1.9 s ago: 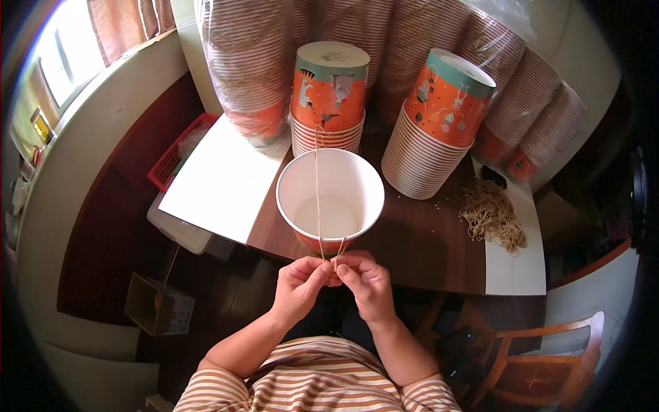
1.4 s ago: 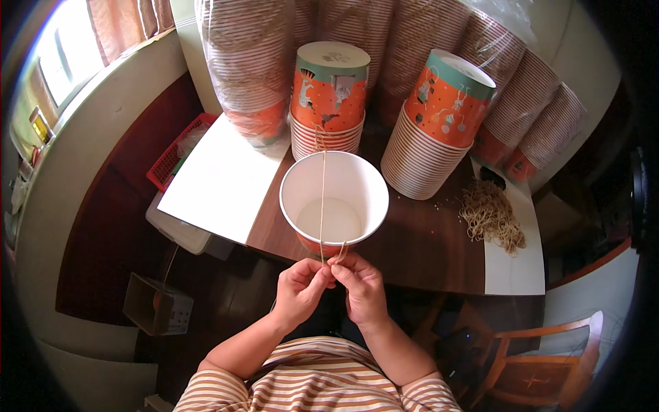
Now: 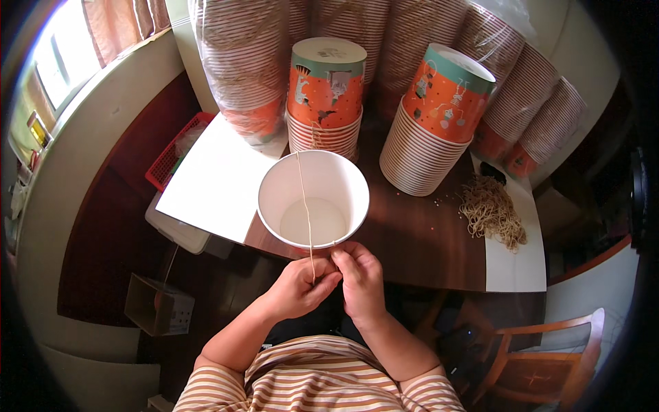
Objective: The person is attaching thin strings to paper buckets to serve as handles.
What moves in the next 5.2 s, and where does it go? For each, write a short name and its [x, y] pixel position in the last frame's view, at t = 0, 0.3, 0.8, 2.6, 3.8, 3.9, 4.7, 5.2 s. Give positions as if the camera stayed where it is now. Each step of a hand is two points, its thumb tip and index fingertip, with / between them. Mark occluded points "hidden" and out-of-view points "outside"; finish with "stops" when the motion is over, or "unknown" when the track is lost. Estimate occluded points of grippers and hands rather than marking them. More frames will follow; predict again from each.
orange paper bucket with green band: [313, 201] [312, 197] [313, 194] [384, 192] [375, 185] [373, 184] [432, 205] [406, 229]
thin tan string: [308, 216] [307, 214] [307, 210] [361, 213] [352, 201] [352, 208] [382, 199] [334, 236]
left hand: [338, 278]/[329, 282] [335, 273]/[323, 277] [330, 266]/[321, 270] [327, 249]/[329, 243] [347, 203]/[346, 204] [349, 208]/[347, 207] [314, 189]/[326, 173] [327, 245]/[341, 226]
right hand: [338, 249]/[331, 250] [334, 241]/[327, 245] [329, 236]/[324, 240] [424, 239]/[431, 238] [395, 244]/[405, 237] [397, 242]/[406, 237] [448, 248]/[432, 230] [435, 251]/[409, 236]

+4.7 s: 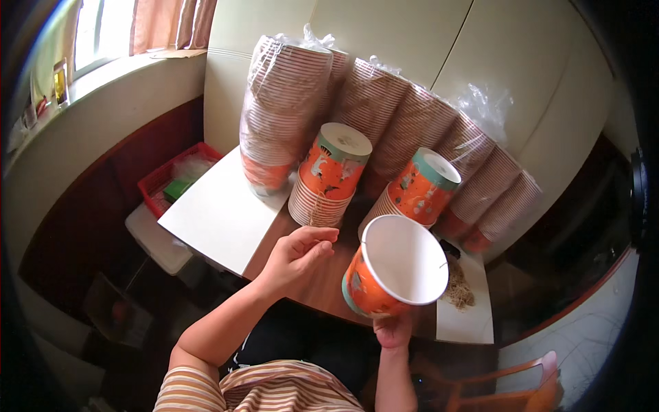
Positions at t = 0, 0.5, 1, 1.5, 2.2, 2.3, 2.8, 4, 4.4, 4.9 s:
orange paper bucket with green band: [394, 267] [374, 281] [413, 164] [360, 131] [332, 155] stops
thin tan string: [357, 257] [343, 271] hidden hidden hidden hidden hidden [323, 204] [352, 213] hidden
left hand: [325, 242]/[333, 232] [337, 277]/[348, 266] [286, 234]/[292, 207] [267, 252]/[269, 242] [270, 261]/[270, 252] stops
right hand: [405, 298]/[394, 285] [395, 300]/[375, 288] [454, 202]/[457, 193] [400, 139]/[398, 128] [359, 150]/[359, 144] [356, 150]/[357, 144] [353, 155]/[353, 147] [316, 207]/[324, 208] [348, 220]/[354, 216] [365, 214]/[366, 204]

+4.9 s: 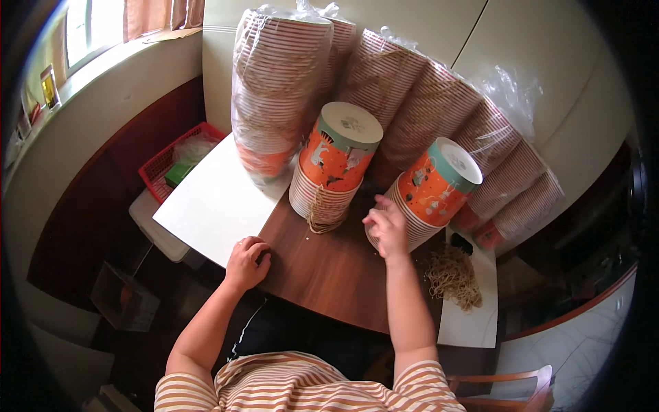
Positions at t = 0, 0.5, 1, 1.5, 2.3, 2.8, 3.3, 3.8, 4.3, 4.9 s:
orange paper bucket with green band: [439, 181] [439, 181] [436, 184] [474, 152] [388, 260] [359, 276] [358, 284] [359, 287] [360, 288] [364, 283]
left hand: [267, 255]/[268, 248] [267, 253]/[268, 247] [270, 251]/[269, 244] [270, 251]/[269, 245] [303, 261]/[300, 250] [325, 252]/[333, 238] [341, 250]/[353, 242] [346, 249]/[347, 247] [354, 252]/[349, 248] [352, 248]/[349, 244]
right hand: [374, 210]/[377, 197] [464, 189]/[470, 176] [467, 169]/[472, 167] [507, 135]/[510, 134] [406, 297]/[401, 288] [395, 302]/[389, 295] [396, 281]/[392, 270] [401, 282]/[398, 268] stops

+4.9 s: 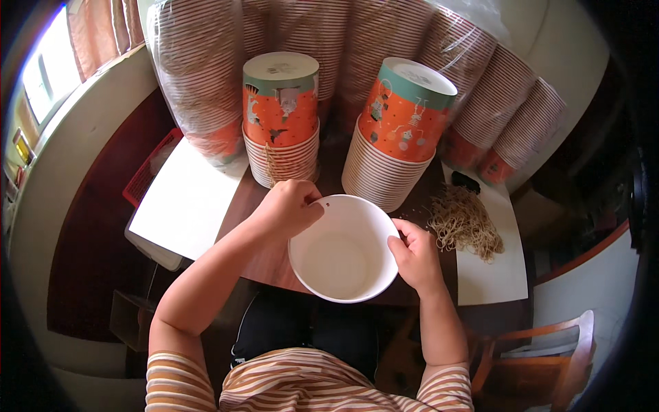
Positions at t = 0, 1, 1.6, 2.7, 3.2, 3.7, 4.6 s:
left hand: [317, 208]/[316, 204] [330, 204]/[313, 200] [308, 196]/[313, 192] [276, 233]/[278, 229] [281, 237]/[282, 233] stops
right hand: [392, 236]/[385, 221] [387, 233]/[380, 221] [434, 204]/[438, 203] [514, 126]/[511, 123] [449, 236]/[448, 231] [439, 242]/[437, 240] [608, 87]/[605, 86]

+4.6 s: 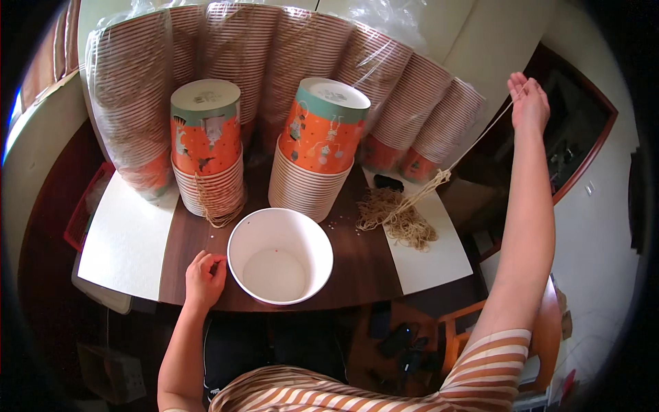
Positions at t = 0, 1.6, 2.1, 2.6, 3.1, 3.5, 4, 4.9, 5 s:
thin tan string: [482, 137] [461, 171] [331, 279] [321, 300] [321, 299] [323, 298] [323, 300] [269, 239] [263, 232]
left hand: [222, 262]/[222, 261] [217, 261]/[219, 260] [280, 342]/[284, 342] [294, 338]/[299, 346] [290, 338]/[295, 342] [293, 341]/[296, 340] [294, 345]/[295, 345] [242, 266]/[250, 248] [233, 229]/[238, 217]
right hand: [529, 78]/[526, 77] [501, 106]/[495, 107] [326, 320]/[320, 309] [309, 345]/[293, 330] [305, 341]/[301, 336] [306, 340]/[301, 335] [309, 345]/[302, 341] [272, 259]/[273, 257] [266, 236]/[267, 235]

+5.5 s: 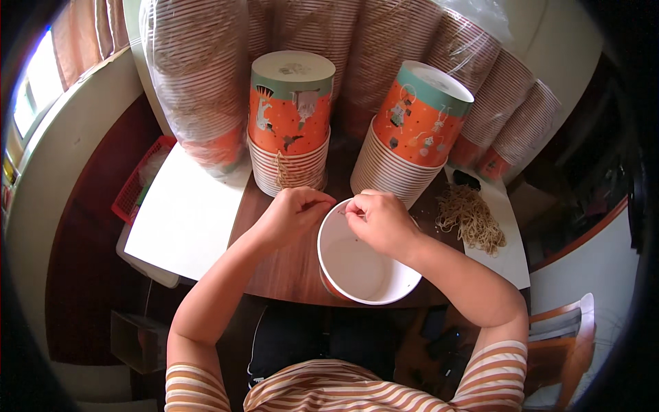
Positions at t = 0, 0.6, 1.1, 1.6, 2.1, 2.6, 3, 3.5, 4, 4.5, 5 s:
orange paper bucket with green band: [368, 252] [368, 254] [369, 253] [373, 264] [358, 228] [353, 230] [346, 230] [343, 225] [317, 223] [326, 220] [334, 221]
thin tan string: [344, 213] [344, 214] [336, 213] [354, 267] [333, 294] [330, 283] [334, 281] [328, 278] stops
left hand: [326, 206]/[330, 203] [328, 207]/[333, 205] [328, 214]/[334, 212] [303, 243]/[307, 247] [313, 286]/[319, 290] [322, 303]/[323, 297] [323, 294]/[333, 279] [325, 289]/[325, 283] [317, 290]/[320, 294] stops
right hand: [351, 213]/[353, 212] [350, 210]/[351, 212] [344, 213]/[344, 212] [388, 306]/[384, 290] [333, 315]/[330, 309] [332, 298]/[336, 293] [334, 302]/[336, 296] [341, 288]/[341, 282] [329, 288]/[323, 284] [333, 285]/[327, 282] [341, 283]/[339, 280]

